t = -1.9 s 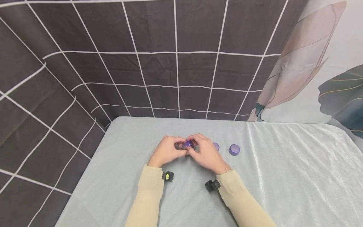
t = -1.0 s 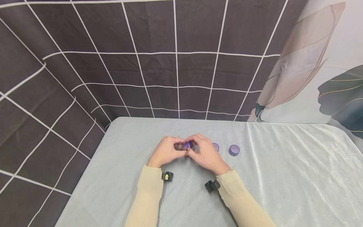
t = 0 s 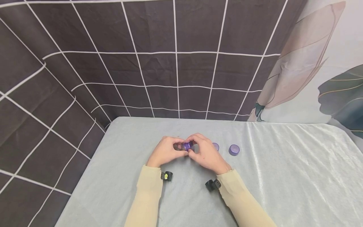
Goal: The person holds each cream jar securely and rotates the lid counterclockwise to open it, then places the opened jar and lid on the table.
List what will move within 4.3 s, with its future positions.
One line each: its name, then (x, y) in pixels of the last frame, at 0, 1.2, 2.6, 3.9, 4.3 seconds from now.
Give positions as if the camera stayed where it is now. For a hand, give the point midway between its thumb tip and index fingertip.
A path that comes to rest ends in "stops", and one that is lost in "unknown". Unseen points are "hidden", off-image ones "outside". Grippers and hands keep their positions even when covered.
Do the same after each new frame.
left hand: (190, 150) (189, 147) (180, 144) stops

